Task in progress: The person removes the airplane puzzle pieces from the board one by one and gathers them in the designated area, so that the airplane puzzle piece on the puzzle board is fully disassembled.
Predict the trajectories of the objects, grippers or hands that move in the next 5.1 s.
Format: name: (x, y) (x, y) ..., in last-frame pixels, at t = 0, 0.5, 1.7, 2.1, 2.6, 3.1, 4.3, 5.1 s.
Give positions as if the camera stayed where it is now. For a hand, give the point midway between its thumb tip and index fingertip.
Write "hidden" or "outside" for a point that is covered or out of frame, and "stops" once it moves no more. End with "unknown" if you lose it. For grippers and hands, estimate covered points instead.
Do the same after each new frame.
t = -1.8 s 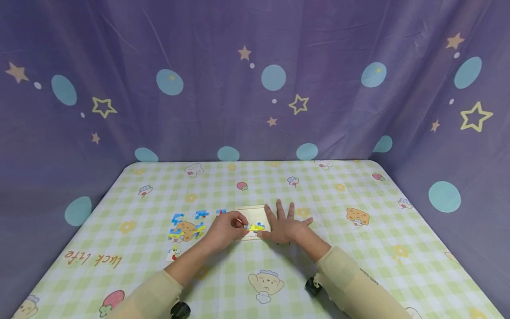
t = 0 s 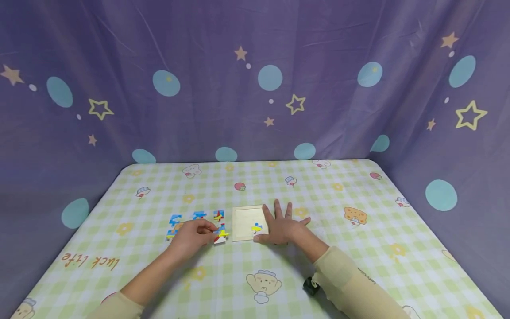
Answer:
yellow, red and white puzzle piece: (222, 236) (210, 241) (193, 247) stops
left hand: (212, 234) (201, 238) (187, 237) (196, 231) (214, 227) (228, 225) (248, 226) (250, 228)

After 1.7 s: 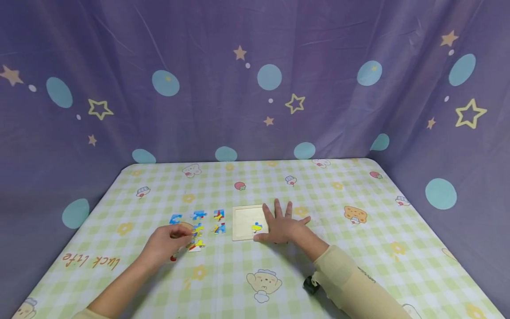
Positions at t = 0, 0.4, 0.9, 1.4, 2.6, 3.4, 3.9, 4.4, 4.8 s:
left hand: (187, 236) (196, 230) (214, 226) (228, 224) (248, 225) (250, 228) (250, 225) stops

